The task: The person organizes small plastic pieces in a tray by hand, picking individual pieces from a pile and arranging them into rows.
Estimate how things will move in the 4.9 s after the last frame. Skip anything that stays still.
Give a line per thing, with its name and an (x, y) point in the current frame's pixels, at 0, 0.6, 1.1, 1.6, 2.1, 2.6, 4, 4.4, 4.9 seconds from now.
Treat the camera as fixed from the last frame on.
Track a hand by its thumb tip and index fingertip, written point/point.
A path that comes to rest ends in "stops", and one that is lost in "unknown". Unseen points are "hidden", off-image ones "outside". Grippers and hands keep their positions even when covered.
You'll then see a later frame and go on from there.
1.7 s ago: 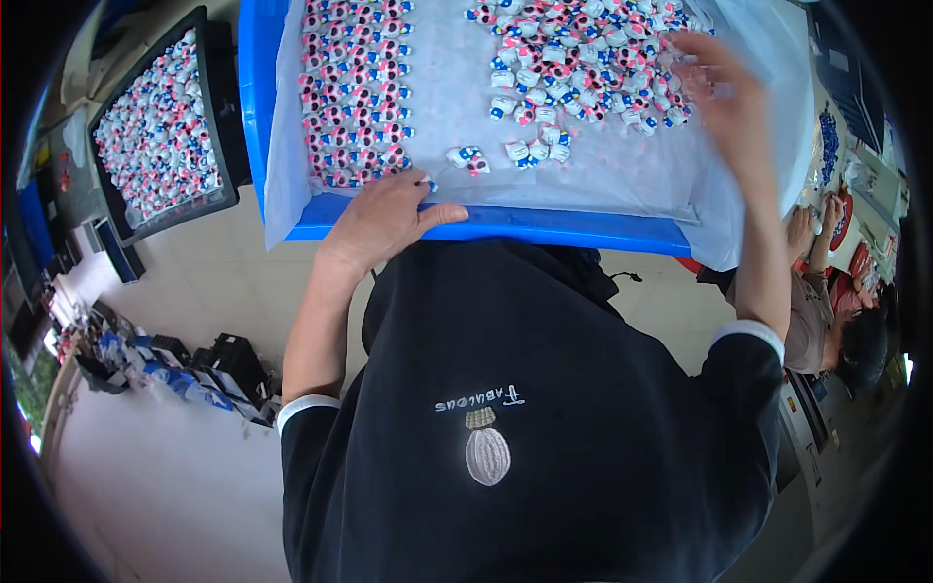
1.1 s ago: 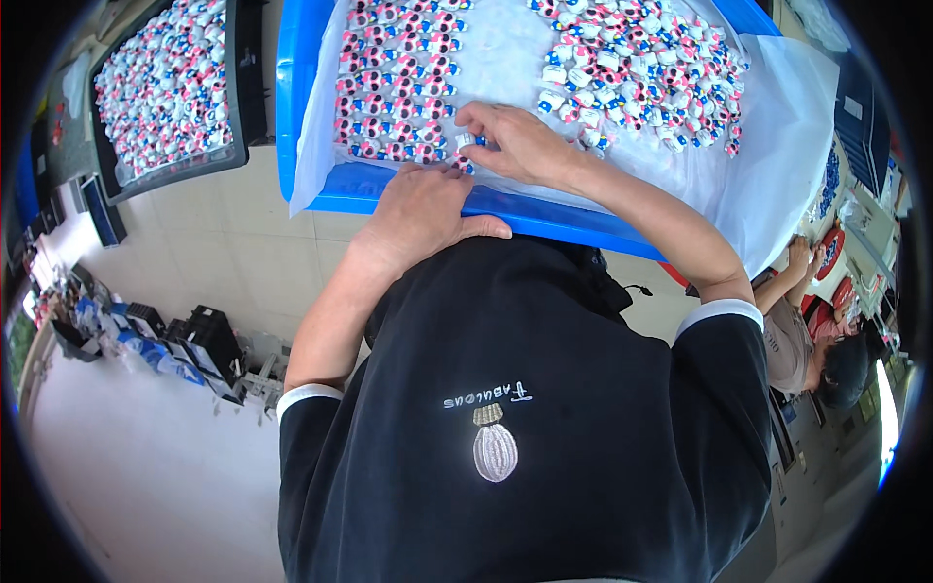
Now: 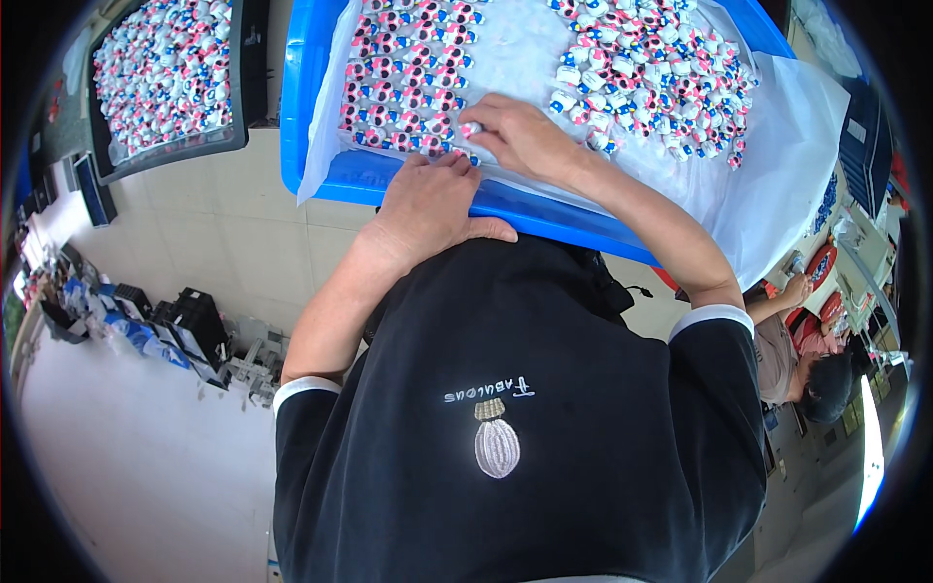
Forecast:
pink, white and blue plastic figure: hidden hidden (521, 154) (473, 111) stops
pink, white and blue plastic figure: hidden hidden hidden (567, 100) (559, 102) (477, 91) stops
right hand: (476, 135)/(466, 117) (475, 144)/(460, 123) (536, 160)/(515, 141) (476, 124)/(480, 99) (551, 114)/(573, 101) (489, 100)/(519, 111) (499, 74)/(484, 57) (504, 70)/(494, 49) (558, 147)/(560, 127)

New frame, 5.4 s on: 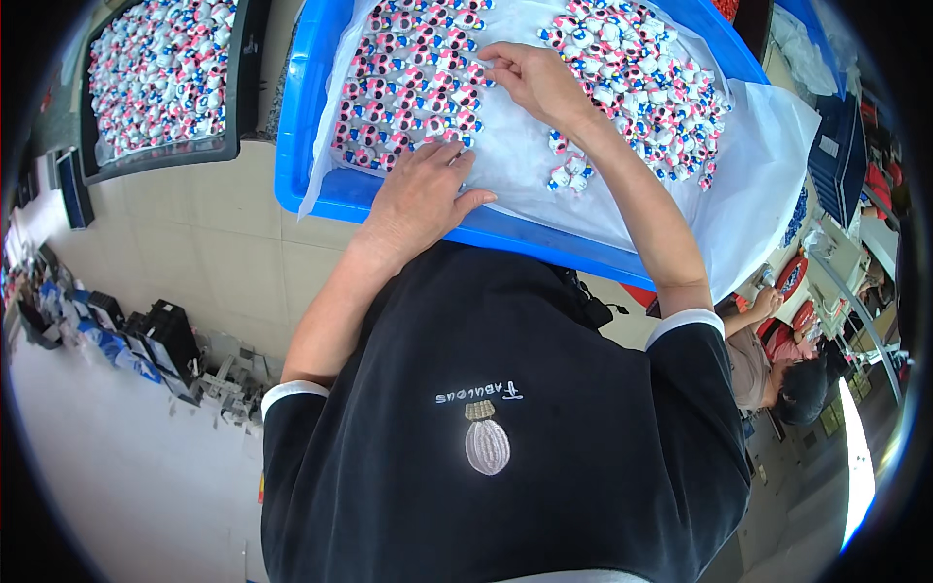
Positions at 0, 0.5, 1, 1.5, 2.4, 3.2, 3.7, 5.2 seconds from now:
pink, white and blue plastic figure: (558, 141) (559, 134) (498, 65) (492, 57) stops
pink, white and blue plastic figure: hidden hidden hidden (564, 127) (554, 118) (494, 39) stops
pink, white and blue plastic figure: hidden hidden hidden hidden hidden (563, 106) (518, 17) (502, 22)
right hand: (489, 70)/(479, 52) (560, 147)/(567, 137) (498, 53)/(506, 48) (503, 66)/(506, 50) (561, 122)/(558, 106) (577, 113)/(568, 100) (525, 16)/(530, 13) (509, 4)/outside

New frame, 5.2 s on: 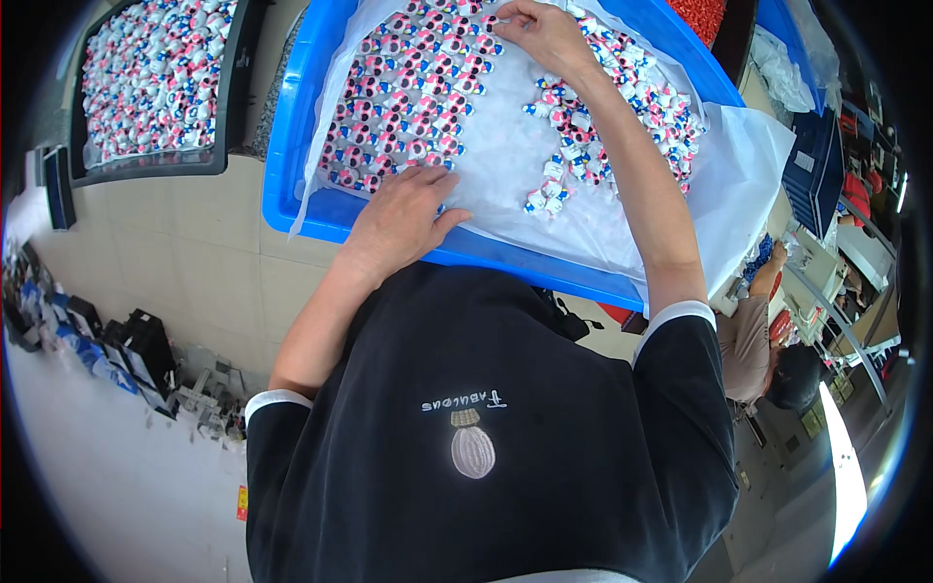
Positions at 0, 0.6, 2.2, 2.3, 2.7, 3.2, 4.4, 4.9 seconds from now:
pink, white and blue plastic figure: hidden (549, 50) (501, 14) stops
right hand: (493, 29)/(497, 17) (539, 55)/(547, 42) outside outside (499, 3)/outside (499, 22)/outside (491, 41)/(492, 32) (560, 15)/(570, 16)

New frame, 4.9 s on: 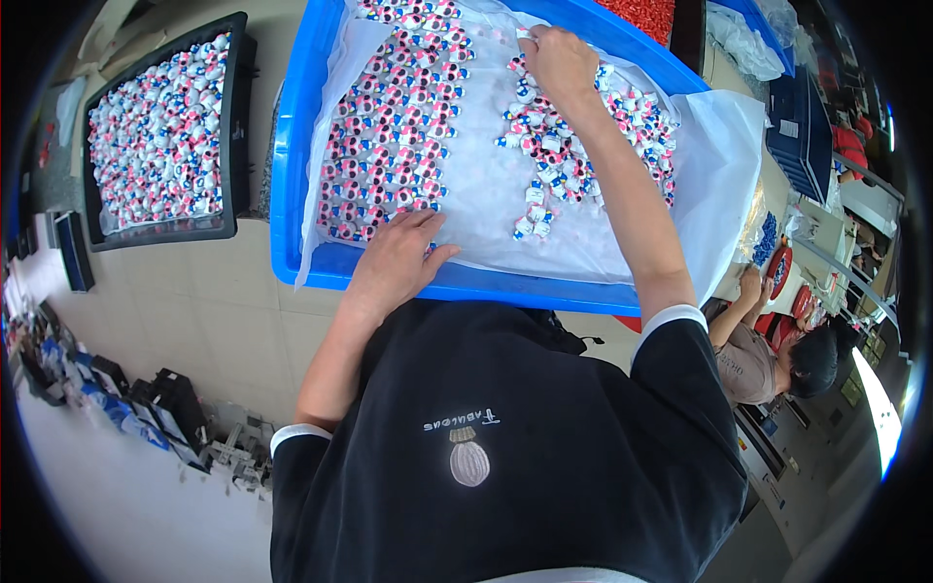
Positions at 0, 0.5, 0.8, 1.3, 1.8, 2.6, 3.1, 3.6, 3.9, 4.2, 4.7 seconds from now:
pink, white and blue plastic figure: (525, 34) (470, 15) (469, 15) (469, 22) hidden hidden hidden hidden hidden hidden hidden
left hand: (452, 247)/(436, 216) (453, 247)/(437, 216) (452, 247)/(436, 216) (452, 247)/(436, 216) (399, 223)/(396, 202) (453, 249)/(431, 192) (458, 212)/(427, 147) (465, 169)/(430, 115) (475, 127)/(439, 83) (477, 117)/(445, 71) (462, 77)/(447, 46)
right hand: (516, 45)/(526, 43) (472, 22)/(487, 20) (470, 17)/(478, 17) (465, 25)/(466, 10) (475, 21)/(474, 9) (460, 24)/(458, 12) stops

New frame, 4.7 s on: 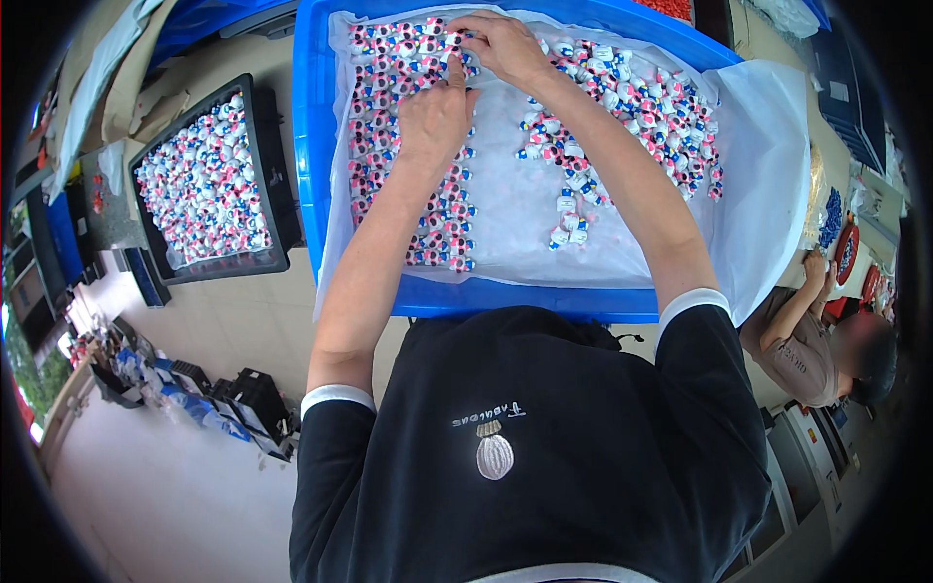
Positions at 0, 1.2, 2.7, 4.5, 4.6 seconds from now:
left hand: (474, 91)/(452, 62) (476, 84)/(463, 49) (461, 169)/(455, 151) (404, 253)/(399, 253) (405, 254)/(400, 254)
right hand: (465, 41)/(451, 27) (480, 33)/(468, 17) (559, 76)/(557, 64) (485, 170)/(465, 140) (485, 162)/(467, 129)

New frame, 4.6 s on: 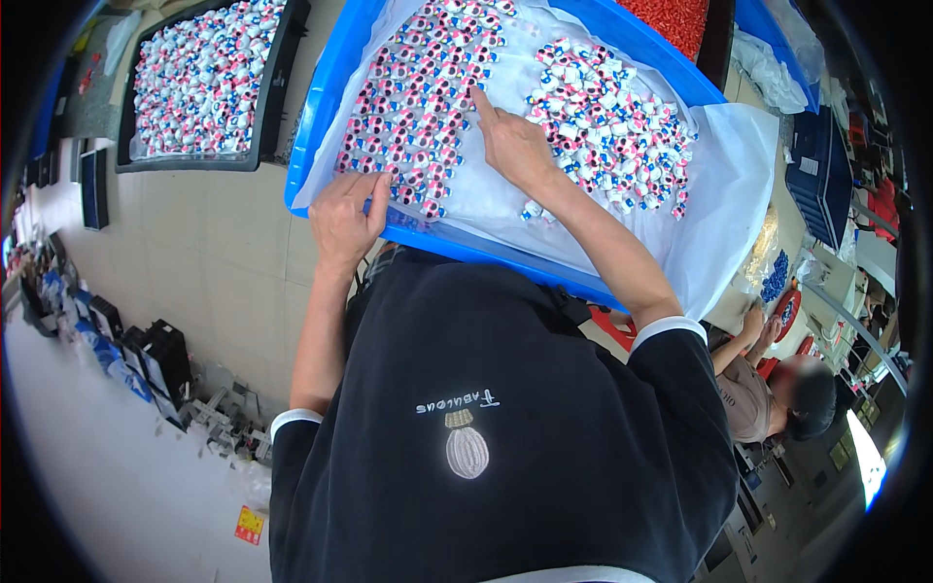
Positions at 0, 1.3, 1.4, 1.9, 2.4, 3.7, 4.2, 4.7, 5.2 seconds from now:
pink, white and blue plastic figure: hidden (546, 196) (528, 211) (456, 200) stops
pink, white and blue plastic figure: hidden hidden hidden (553, 200) (553, 200) (497, 193) (461, 180) stops
left hand: (386, 177)/(380, 178) (379, 177)/(376, 176) (378, 176)/(375, 176) (390, 177)/(384, 172) (385, 178)/(381, 174) (431, 165)/(430, 150) (415, 177)/(413, 160) (412, 191)/(412, 176) (429, 195)/(429, 176)
right hand: (483, 125)/(477, 90) (553, 199)/(546, 185) (538, 219)/(525, 204) (473, 206)/(470, 198) (456, 216)/(455, 197) (504, 203)/(503, 189) (468, 186)/(462, 167) (466, 197)/(465, 177) (553, 216)/(554, 198)

